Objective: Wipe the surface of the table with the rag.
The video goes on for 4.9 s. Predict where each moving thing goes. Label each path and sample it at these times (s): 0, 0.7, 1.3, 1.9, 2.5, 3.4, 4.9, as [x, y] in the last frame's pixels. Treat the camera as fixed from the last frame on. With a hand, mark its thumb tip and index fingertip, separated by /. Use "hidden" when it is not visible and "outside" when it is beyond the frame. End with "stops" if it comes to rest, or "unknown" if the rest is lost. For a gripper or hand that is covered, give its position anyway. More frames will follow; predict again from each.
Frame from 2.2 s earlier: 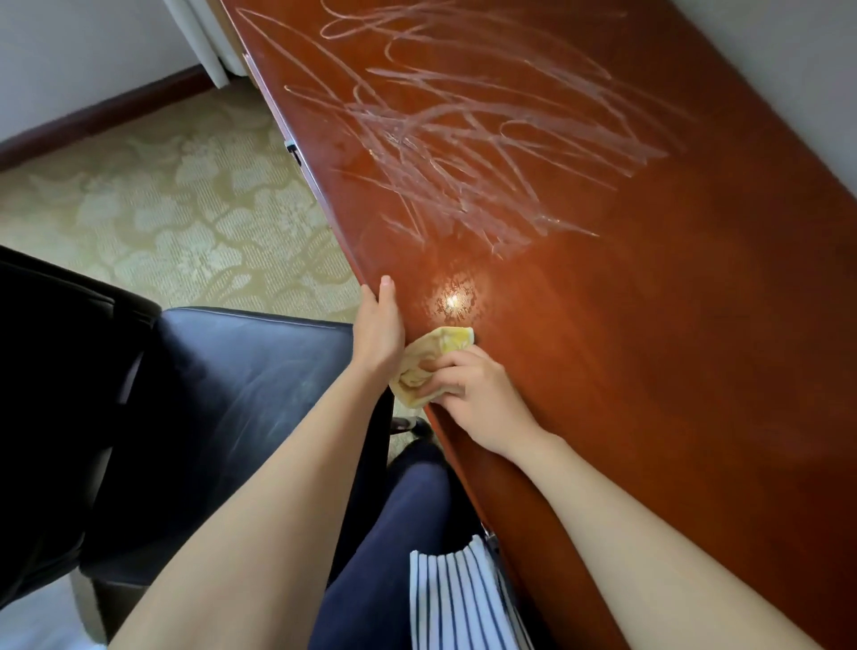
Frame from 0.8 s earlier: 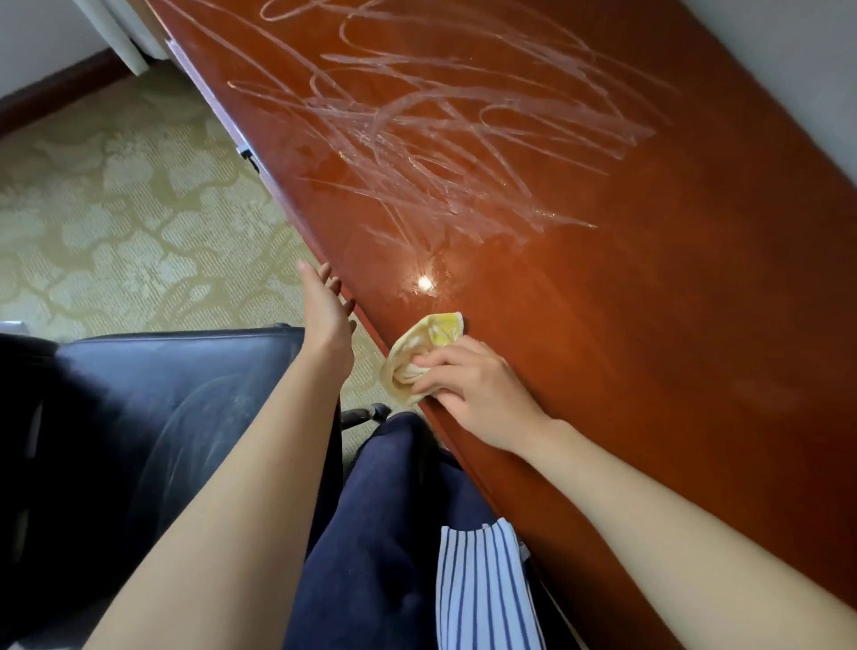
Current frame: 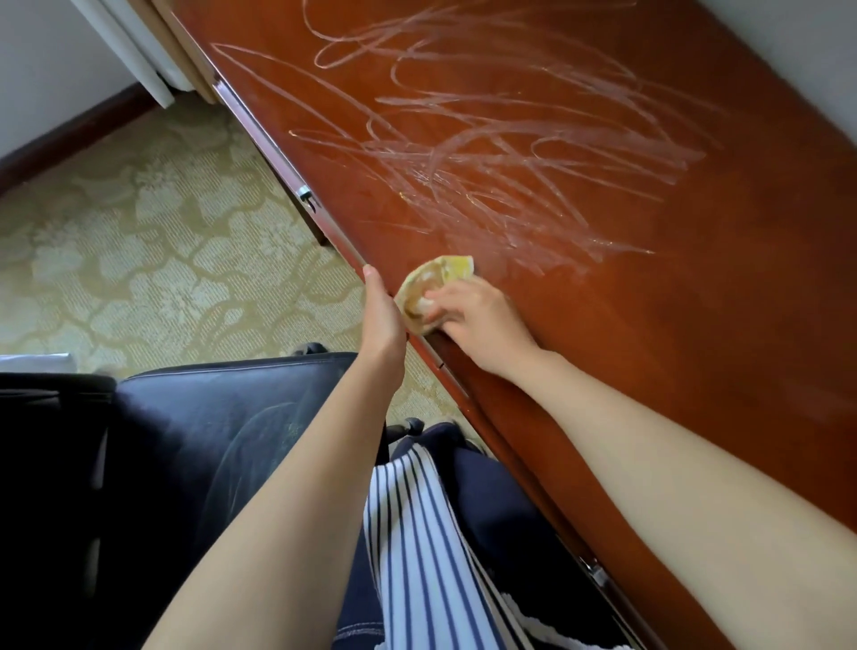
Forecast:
pale yellow rag: [434, 291] [513, 312] [486, 331] [593, 261] [527, 290] [665, 226] [591, 245]
left hand: [366, 266]/[393, 275] [405, 303]/[418, 292] [386, 270]/[386, 290] [407, 260]/[394, 290] [474, 295]/[376, 300] [538, 284]/[523, 221] [563, 263]/[545, 221]
right hand: [450, 322]/[428, 322] [528, 330]/[510, 332] [497, 367]/[477, 360] [587, 276]/[571, 270] [531, 318]/[514, 320] [654, 246]/[636, 229] [587, 282]/[573, 275]

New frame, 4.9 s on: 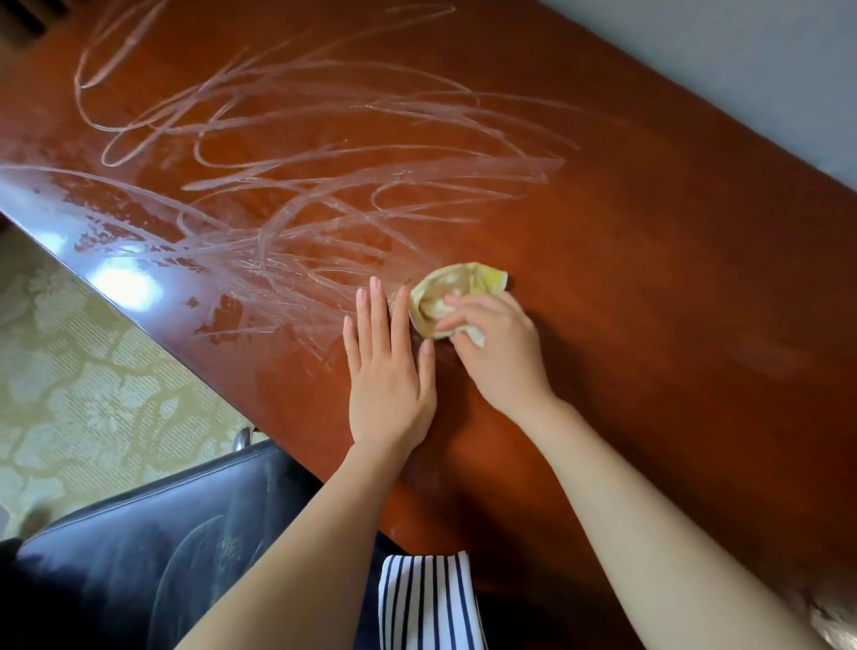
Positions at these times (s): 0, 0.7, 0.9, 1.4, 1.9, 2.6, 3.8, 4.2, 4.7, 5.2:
pale yellow rag: [455, 299] [568, 213] [600, 162] [537, 168] [561, 226] [577, 105] [539, 101] [536, 246] [705, 196] [707, 136]
left hand: [423, 333]/[396, 286] [473, 279]/[454, 229] [499, 257]/[481, 208] [504, 258]/[478, 201] [511, 262]/[478, 201] [507, 258]/[480, 200] [507, 258]/[493, 201] [494, 255]/[485, 211] [566, 208]/[550, 153] [569, 200]/[557, 140]
right hand: [463, 340]/[443, 338] [559, 241]/[547, 233] [589, 183]/[579, 172] [534, 209]/[520, 200] [564, 259]/[547, 249] [567, 140]/[551, 125] [531, 127]/[516, 118] [549, 291]/[530, 285] [695, 227]/[684, 206] [689, 173]/[683, 156]

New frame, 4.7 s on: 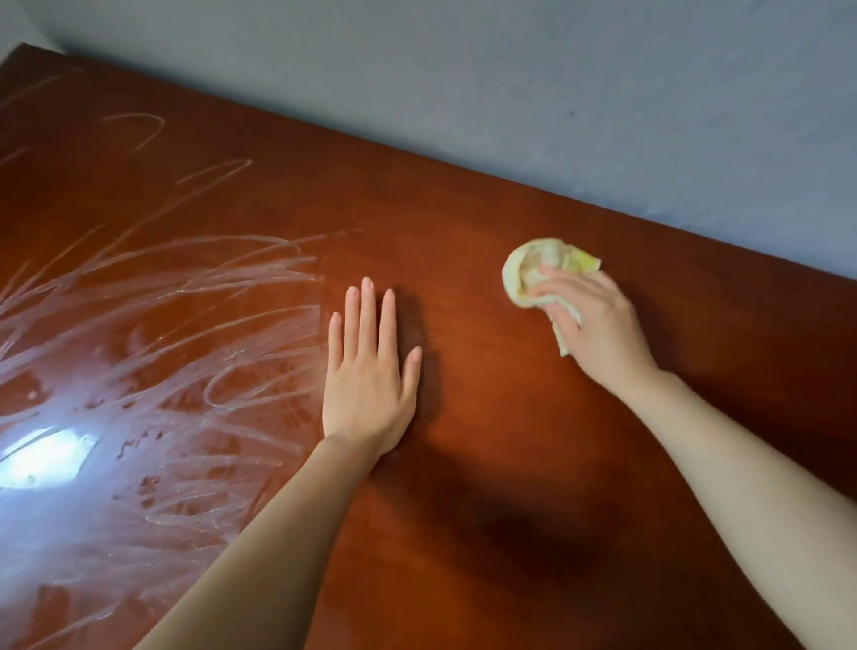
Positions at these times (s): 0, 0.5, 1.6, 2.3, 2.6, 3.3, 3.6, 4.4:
pale yellow rag: [548, 277] [528, 223] [379, 169] [453, 276] [373, 342] outside outside outside
left hand: [414, 341]/[382, 287] [413, 333]/[382, 277] [408, 332]/[385, 276] [416, 413]/[418, 363] [264, 574]/[240, 523] outside outside outside
right hand: [551, 308]/[534, 292] [526, 259]/[515, 246] [379, 192]/[370, 185] [453, 292]/[439, 285] [377, 361]/[359, 353] outside outside outside

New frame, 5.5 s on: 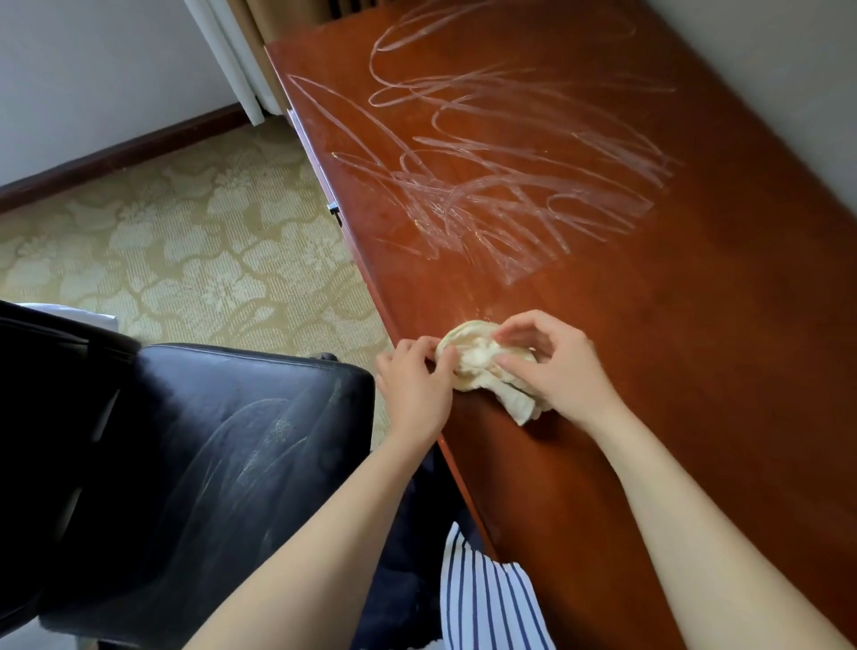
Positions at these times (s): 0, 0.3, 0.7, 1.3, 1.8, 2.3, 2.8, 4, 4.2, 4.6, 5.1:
pale yellow rag: [491, 366] [496, 365] [509, 349] [497, 335] [413, 237] [491, 333] [495, 270] [411, 259] [384, 233] [445, 301] [535, 276]
left hand: [449, 341]/[452, 353] [465, 317]/[483, 329] [469, 266]/[472, 260] [376, 279]/[371, 283] [351, 276]/[379, 292] [357, 276]/[379, 291] [359, 275]/[374, 286] [350, 274]/[387, 288] [352, 276]/[383, 290] [358, 270]/[391, 279] [469, 224]/[451, 188]
right hand: [500, 360]/[498, 337] [511, 355]/[514, 325] [533, 325]/[527, 316] [462, 360]/[457, 333] [385, 243]/[379, 229] [473, 359]/[455, 331] [475, 277]/[464, 256] [390, 267]/[374, 256] [366, 245]/[351, 233] [428, 322]/[415, 294] [522, 294]/[513, 261]

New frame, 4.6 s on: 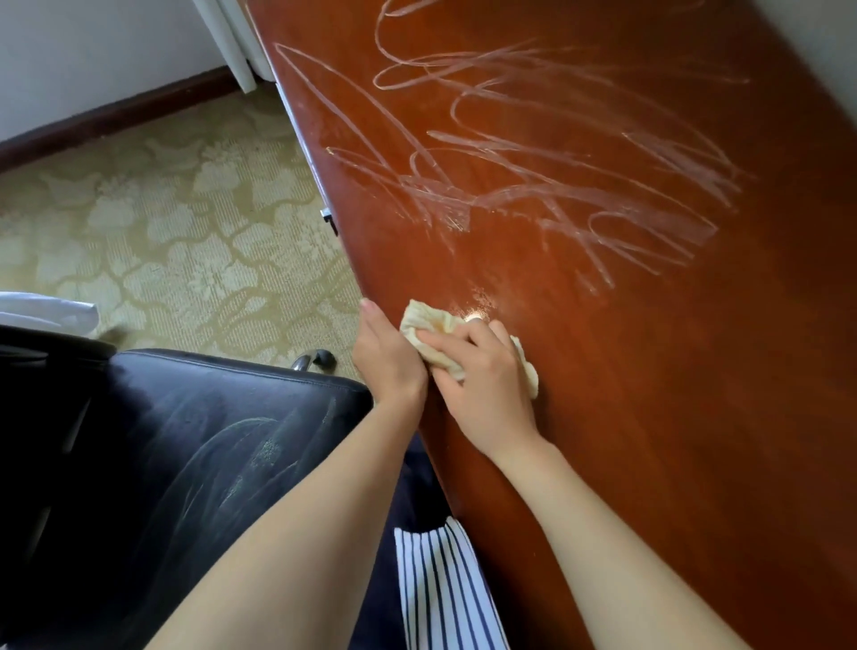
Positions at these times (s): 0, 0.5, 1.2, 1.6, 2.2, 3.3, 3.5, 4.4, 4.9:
pale yellow rag: [462, 346] [572, 317] [608, 288] [611, 322] [726, 193] [670, 192] [618, 184] [682, 257] [740, 167]
left hand: [358, 303]/[397, 308] [498, 254]/[476, 205] [526, 249]/[529, 196] [535, 253]/[537, 197] [539, 254]/[535, 200] [523, 271]/[535, 188] [523, 272]/[532, 184] [643, 242]/[655, 199] [658, 225]/[669, 183]
right hand: [441, 369]/[426, 337] [554, 336]/[548, 298] [573, 305]/[586, 270] [593, 337]/[601, 298] [705, 191]/[726, 167] [659, 188]/[668, 168] [602, 182]/[616, 158] [667, 262]/[687, 235] [728, 164]/[735, 146]

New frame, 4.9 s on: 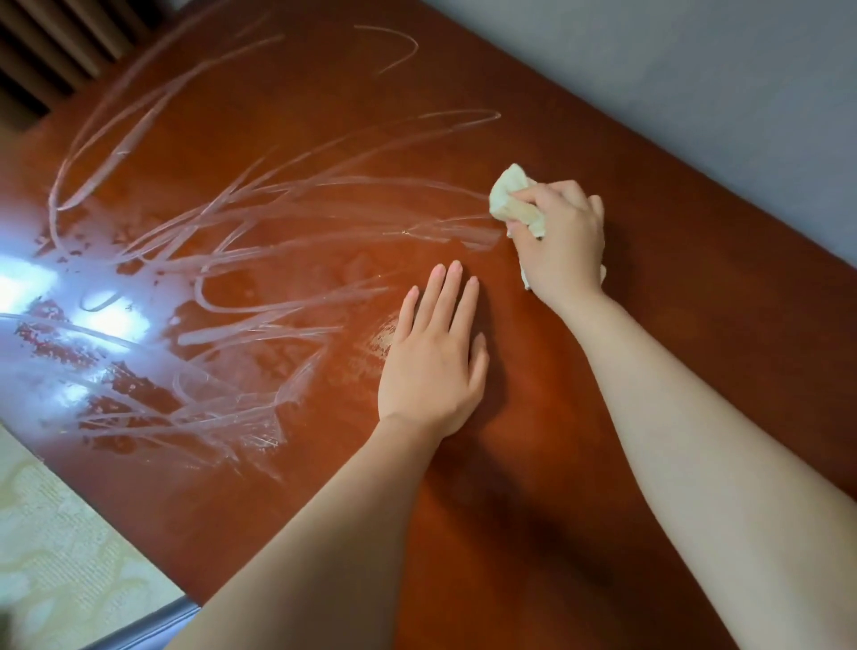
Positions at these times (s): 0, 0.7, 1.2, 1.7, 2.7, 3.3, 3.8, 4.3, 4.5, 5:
pale yellow rag: [529, 213] [573, 236] [450, 228] [530, 257] [552, 283] [612, 131] [416, 155] [420, 291] [401, 367] [310, 500]
left hand: [480, 328]/[470, 269] [458, 329]/[453, 314] [455, 328]/[450, 317] [459, 327]/[452, 306] [472, 319]/[462, 266] [473, 322]/[463, 270] [472, 319]/[462, 269] [442, 443]/[456, 402] [321, 550]/[301, 492] [153, 554]/[201, 508]
right hand: [517, 216]/[514, 193] [557, 238]/[557, 214] [438, 234]/[416, 220] [520, 260]/[505, 235] [547, 289]/[540, 260] [606, 124]/[606, 104] [405, 157]/[395, 133] [404, 311]/[391, 288] [383, 390]/[367, 368] [310, 520]/[273, 513]

